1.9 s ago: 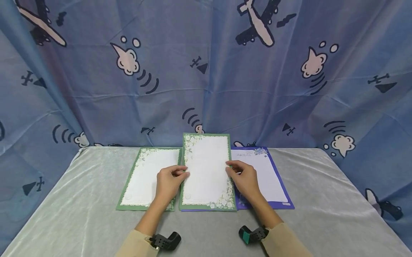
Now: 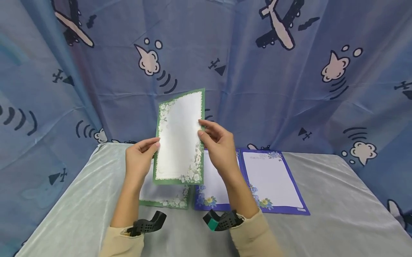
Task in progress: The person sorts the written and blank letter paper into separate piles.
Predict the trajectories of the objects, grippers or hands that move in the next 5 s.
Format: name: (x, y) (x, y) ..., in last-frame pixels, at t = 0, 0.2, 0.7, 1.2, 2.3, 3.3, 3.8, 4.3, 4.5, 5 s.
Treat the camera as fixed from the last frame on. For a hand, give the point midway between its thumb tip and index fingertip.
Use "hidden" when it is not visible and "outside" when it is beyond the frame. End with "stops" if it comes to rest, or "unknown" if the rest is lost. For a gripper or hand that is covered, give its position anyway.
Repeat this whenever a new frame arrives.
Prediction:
green-bordered letter paper: (180, 138) (177, 141) (171, 151) (168, 159) (167, 172) stops
left hand: (167, 141) (161, 141) (158, 143) (158, 148) (158, 168) (155, 170) (166, 162) (202, 166) (205, 168) (208, 173)
right hand: (206, 127) (205, 135) (199, 147) (196, 157) (191, 167) (191, 168) (195, 166) (229, 167) (241, 170) (247, 172)

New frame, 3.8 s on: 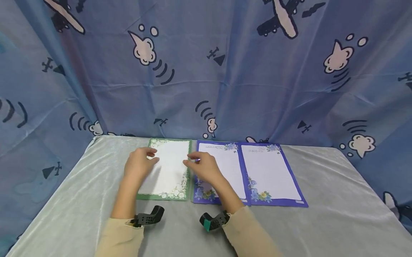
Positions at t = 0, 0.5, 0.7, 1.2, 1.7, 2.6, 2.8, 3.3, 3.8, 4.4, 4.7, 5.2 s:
purple-bordered letter paper: (220, 172) (220, 172) (220, 172) (220, 172) (220, 171) (223, 174) (223, 175) (223, 175) (222, 174) (227, 165) (234, 160) (257, 152)
left hand: (164, 155) (200, 159) (204, 161) (206, 166) (208, 170) (207, 169) (207, 169) (207, 170) (207, 168) (211, 157) (222, 152) (243, 147)
right hand: (193, 159) (228, 159) (239, 163) (246, 165) (245, 166) (247, 166) (248, 166) (250, 167) (251, 164) (258, 155) (262, 151) (282, 143)

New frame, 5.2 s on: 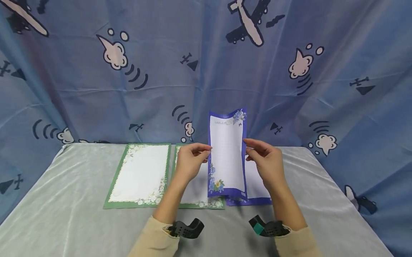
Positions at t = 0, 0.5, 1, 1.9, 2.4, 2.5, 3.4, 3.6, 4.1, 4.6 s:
purple-bordered letter paper: (227, 154) (242, 150) (244, 156) (247, 172) (245, 174) (245, 174) (247, 176) stops
left hand: (217, 150) (223, 146) (225, 150) (232, 168) (231, 172) (231, 173) (234, 171) (233, 170) (214, 167) (189, 168)
right hand: (253, 144) (276, 140) (274, 147) (272, 160) (270, 164) (269, 164) (274, 166) (273, 166) (249, 156) (226, 164)

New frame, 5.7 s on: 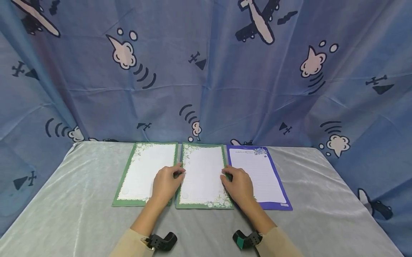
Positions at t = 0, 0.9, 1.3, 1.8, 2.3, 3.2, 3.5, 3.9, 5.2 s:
green-bordered letter paper: (204, 176) (203, 173) (200, 171) (193, 162) (171, 156) (152, 163) (151, 167) (151, 170) (150, 173)
left hand: (192, 173) (189, 169) (186, 160) (175, 152) (159, 149) (146, 154) (146, 158) (145, 162) (142, 165)
right hand: (229, 172) (230, 168) (230, 162) (223, 151) (202, 147) (179, 154) (178, 158) (178, 163) (176, 167)

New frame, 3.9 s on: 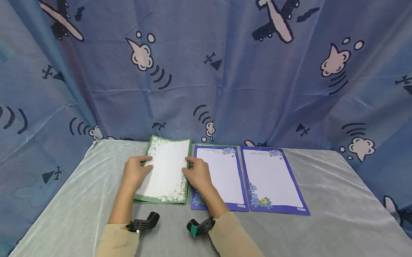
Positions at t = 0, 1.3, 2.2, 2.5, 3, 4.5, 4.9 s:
left hand: (159, 161) (157, 164) (197, 165) (204, 169) (208, 174) (202, 164) (205, 162)
right hand: (191, 162) (189, 167) (228, 168) (244, 169) (244, 172) (247, 165) (247, 162)

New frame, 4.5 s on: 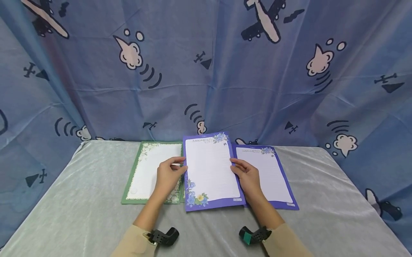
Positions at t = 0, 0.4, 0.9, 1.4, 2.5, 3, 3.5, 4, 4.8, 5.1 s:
purple-bordered letter paper: (211, 171) (213, 172) (216, 170) (233, 166) (260, 161) (263, 170) (260, 175) stops
left hand: (194, 163) (197, 161) (204, 157) (225, 153) (247, 161) (250, 171) (250, 176) (248, 176) (247, 174) (232, 171)
right hand: (238, 162) (238, 160) (240, 163) (255, 161) (289, 154) (288, 161) (286, 165) (286, 167) (282, 166) (264, 162)

